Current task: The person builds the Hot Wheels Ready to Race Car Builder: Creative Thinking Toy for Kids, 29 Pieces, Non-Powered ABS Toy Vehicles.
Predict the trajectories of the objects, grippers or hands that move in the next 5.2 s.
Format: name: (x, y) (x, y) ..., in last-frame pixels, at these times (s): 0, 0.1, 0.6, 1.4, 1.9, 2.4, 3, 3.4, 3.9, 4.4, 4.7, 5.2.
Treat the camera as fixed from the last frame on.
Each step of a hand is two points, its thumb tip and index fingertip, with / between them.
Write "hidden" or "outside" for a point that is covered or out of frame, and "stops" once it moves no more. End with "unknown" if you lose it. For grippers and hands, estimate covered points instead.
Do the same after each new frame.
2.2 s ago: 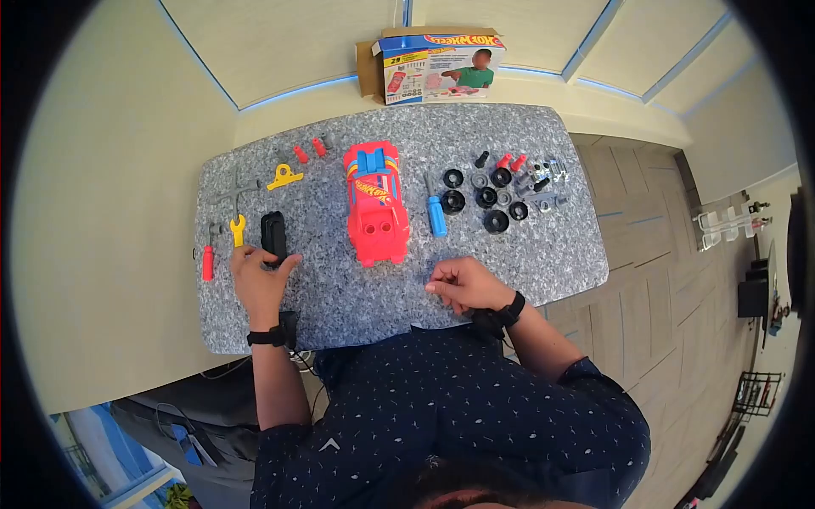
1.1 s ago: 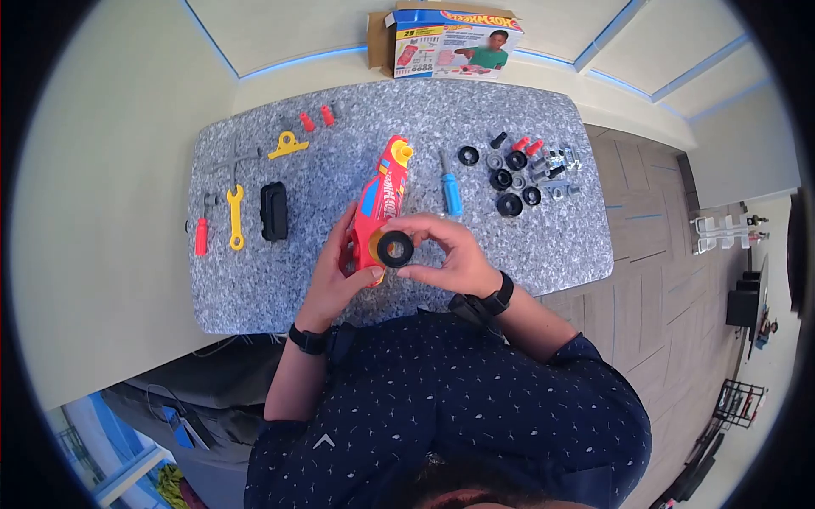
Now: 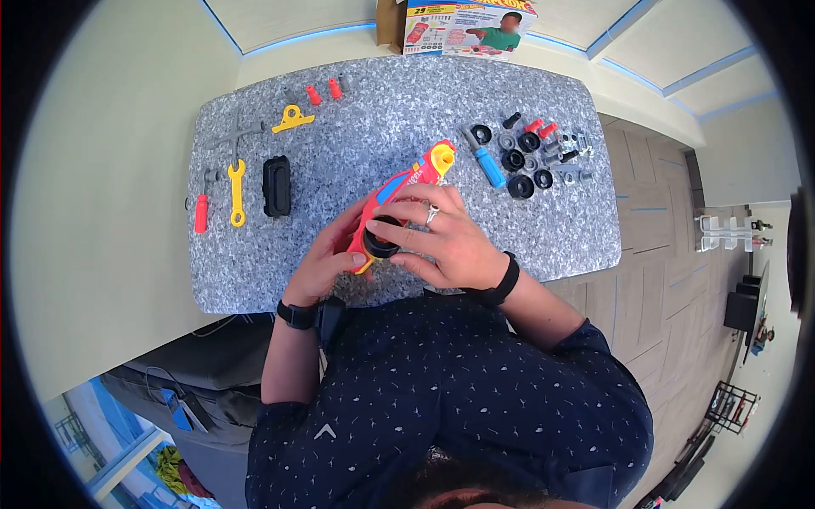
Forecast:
red toy car body: (400, 193) (402, 193) (394, 205) (403, 207) (410, 198) (413, 199) (421, 206) (419, 205) (420, 199) (421, 200) (419, 207) (418, 206)
blue toy screwdriver: (486, 162) (486, 162) (486, 162) (486, 162) (486, 162) (486, 162) (486, 162) (486, 162) (486, 162) (486, 162) (486, 162) (490, 140)
black wheel rim: (480, 134) (480, 134) (480, 134) (479, 132) (407, 222) (388, 238) stops
black toy bolt: (512, 121) (512, 121) (512, 121) (512, 121) (512, 121) (512, 121) (512, 121) (506, 115) (385, 238) stops
left hand: (366, 257)/(373, 197) (369, 258)/(375, 196) (375, 266)/(363, 197) (383, 259)/(372, 207) (399, 253)/(387, 200) (393, 255)/(386, 205) (400, 255)/(390, 204) (406, 268)/(388, 206) (405, 263)/(390, 205) (402, 261)/(389, 206) (409, 272)/(390, 207) (414, 276)/(394, 211)
right hand: (398, 268)/(372, 227) (401, 271)/(375, 234) (395, 234)/(384, 197) (488, 138)/(474, 127) (413, 224)/(399, 203) (396, 256)/(391, 228) (515, 137)/(518, 122) (502, 128)/(501, 105) (392, 232)/(379, 237) (379, 247)/(373, 240) (483, 162)/(490, 152) (504, 152)/(509, 138)

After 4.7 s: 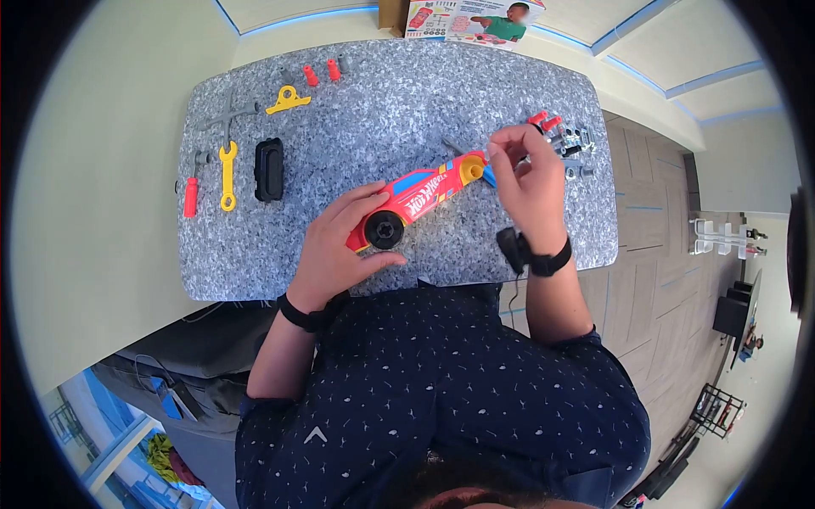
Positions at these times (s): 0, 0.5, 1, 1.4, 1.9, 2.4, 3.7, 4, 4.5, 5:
red toy car body: (418, 196) (417, 196) (384, 206) (406, 210) (412, 205) (413, 206) (416, 212) (422, 219) (429, 212) (401, 218)
blue toy screwdriver: (488, 173) (501, 131) (420, 227) (398, 242) (394, 235) (399, 232) (393, 234) (415, 238) (548, 172) (531, 161)
black toy tire: (383, 229) (384, 230) (385, 240) hidden hidden hidden hidden hidden (382, 233) (360, 231)
left hand: (404, 264)/(387, 196) (410, 269)/(392, 200) (389, 233)/(385, 206) (383, 240)/(384, 213) (379, 242)/(381, 202) (380, 241)/(373, 170) (379, 244)/(391, 214) (401, 250)/(404, 204) (395, 241)/(402, 197) (410, 253)/(413, 196)
right hand: (487, 153)/(494, 143) (508, 143)/(514, 130) (415, 238)/(400, 206) (396, 255)/(380, 209) (381, 252)/(358, 215) (382, 257)/(359, 215) (392, 249)/(373, 224) (402, 247)/(391, 208) (524, 173)/(538, 152) (507, 171)/(503, 139)

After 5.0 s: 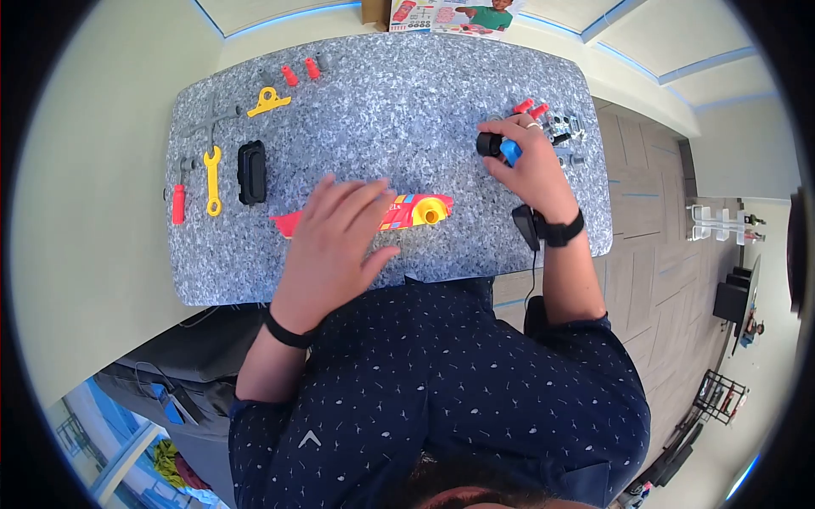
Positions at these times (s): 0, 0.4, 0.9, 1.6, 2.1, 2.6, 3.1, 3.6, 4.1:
red toy car body: (379, 216) (359, 213) stops
blue toy screwdriver: (511, 151) (477, 221) (565, 181) (532, 150) (539, 151) (468, 208) (467, 217) (467, 217) (559, 152)
black toy tire: (339, 231) (319, 230) stops
black toy tire: (489, 144) (439, 214) stops
gray wheel rim: (519, 146) (519, 146) (519, 146) (519, 146) (521, 144) (431, 213) stops
left hand: (391, 251)/(390, 193) (440, 253)/(437, 175) (439, 241)/(440, 191) (440, 240)/(439, 196) (438, 239)/(437, 189) (435, 237)/(435, 187) (434, 237)/(436, 185) (434, 235)/(437, 182) (437, 242)/(439, 185)
right hand: (491, 162)/(486, 129) (439, 242)/(444, 211) (539, 180)/(551, 162) (521, 156)/(523, 143) (529, 143)/(527, 132) (434, 212)/(437, 201) (423, 231)/(436, 204) (428, 235)/(434, 206) (541, 143)/(554, 132)

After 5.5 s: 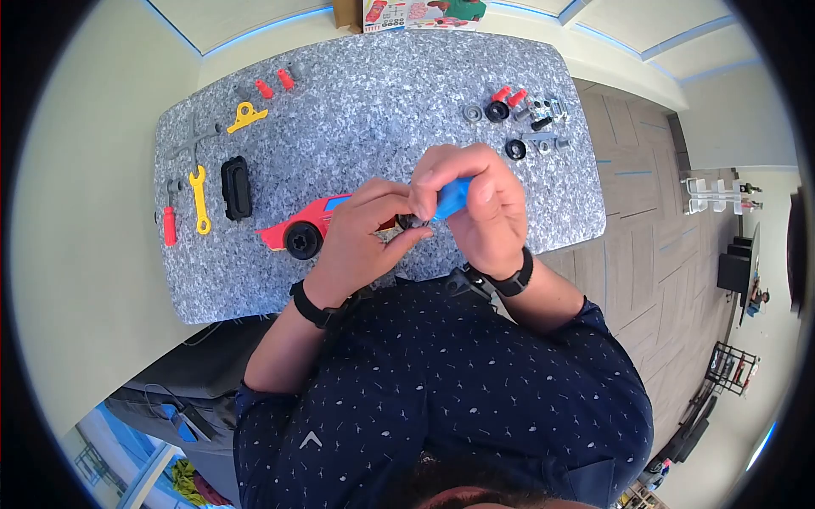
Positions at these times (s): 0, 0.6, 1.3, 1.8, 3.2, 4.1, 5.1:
red toy car body: (337, 219) (333, 218) (336, 219) (335, 218) (340, 220) (405, 182) (388, 212)
blue toy screwdriver: (450, 200) (428, 199) (435, 210) (422, 213) (483, 180) (503, 195) (526, 183)
left hand: (425, 232)/(421, 211) (416, 229)/(414, 203) (417, 229)/(420, 199) (413, 227)/(413, 201) (428, 239)/(436, 188) (356, 229)/(334, 186) (350, 250)/(337, 220)
right hand: (490, 187)/(427, 186) (422, 248)/(383, 213) (424, 237)/(426, 195) (408, 245)/(411, 193) (476, 195)/(493, 143) (469, 196)/(478, 155) (491, 192)/(485, 150)

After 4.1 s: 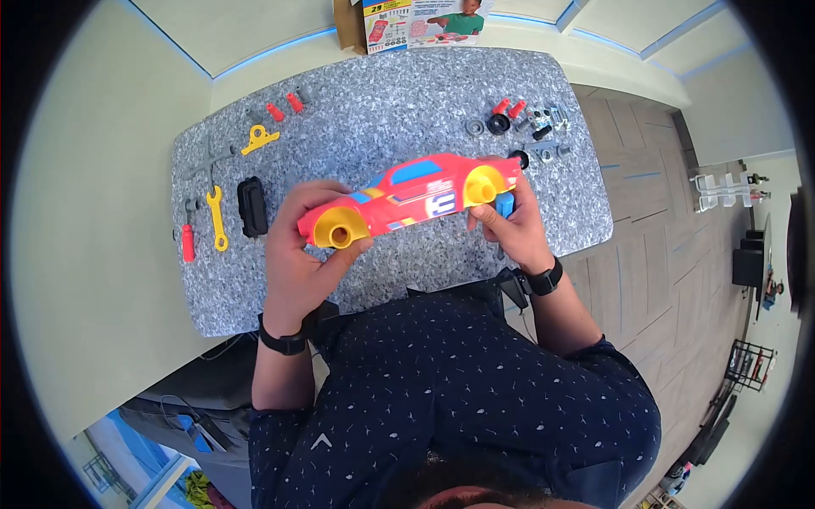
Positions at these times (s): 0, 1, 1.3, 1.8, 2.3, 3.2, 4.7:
red toy car body: (410, 196) (397, 225) (392, 227) (379, 228) (372, 236) (375, 236) (364, 239)
blue toy screwdriver: (504, 204) (523, 191) (476, 232) (471, 220) (513, 161) (528, 169) (448, 235)
black toy tire: hidden (484, 180) (441, 221) (424, 227) (422, 231) (421, 231) (412, 231)
black wheel rim: (518, 159) (518, 159) (518, 159) (518, 159) (518, 160) (517, 161) (417, 231)
left hand: (365, 241)/(343, 202) (362, 263)/(349, 235) (359, 260)/(347, 232) (371, 272)/(349, 205) (429, 252)/(429, 203) (433, 254)/(430, 200) (423, 248)/(416, 188)
right hand: (472, 206)/(479, 167) (491, 202)/(482, 162) (451, 246)/(437, 207) (451, 234)/(439, 202) (491, 169)/(490, 135) (513, 175)/(518, 156) (417, 254)/(410, 220)

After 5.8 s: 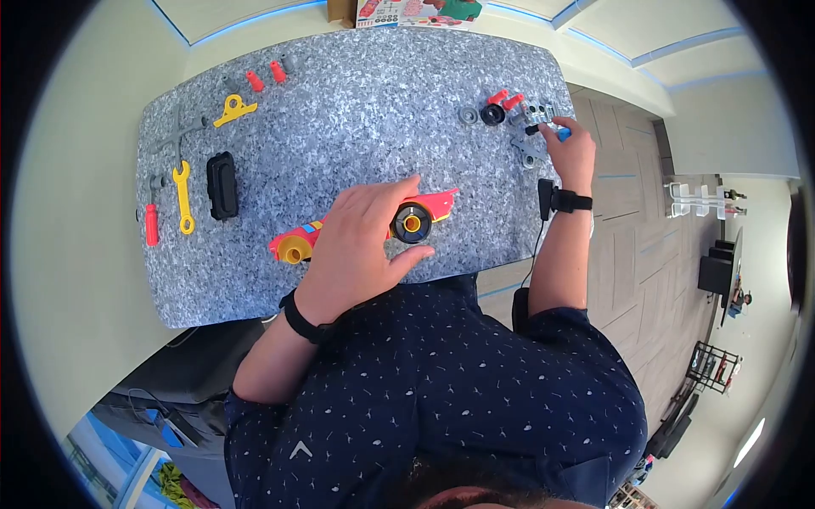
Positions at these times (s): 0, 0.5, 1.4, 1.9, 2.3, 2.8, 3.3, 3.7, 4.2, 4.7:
red toy car body: (360, 227) (363, 225) (361, 226) (321, 235) stops
blue toy screwdriver: (563, 134) (533, 161) (512, 217) (442, 238) (447, 207) (440, 231) (447, 217) (436, 223) (437, 223) (444, 220)
black toy bolt: (535, 129) (467, 153) (416, 224) (412, 225) (409, 225) hidden hidden hidden hidden hidden
left hand: (428, 250)/(418, 180) (436, 257)/(427, 183) (439, 268)/(425, 180) (430, 251)/(414, 203) (414, 232)/(414, 209) (419, 231)/(424, 209) (422, 235)/(428, 207) (424, 239)/(422, 211) stops
right hand: (541, 128)/(554, 122) (489, 166)/(493, 155) (528, 220)/(481, 205) (477, 252)/(408, 229) (430, 248)/(410, 228) (408, 256)/(419, 214) (437, 254)/(436, 214) (443, 229)/(420, 194) (416, 258)/(421, 217) (418, 262)/(423, 207)

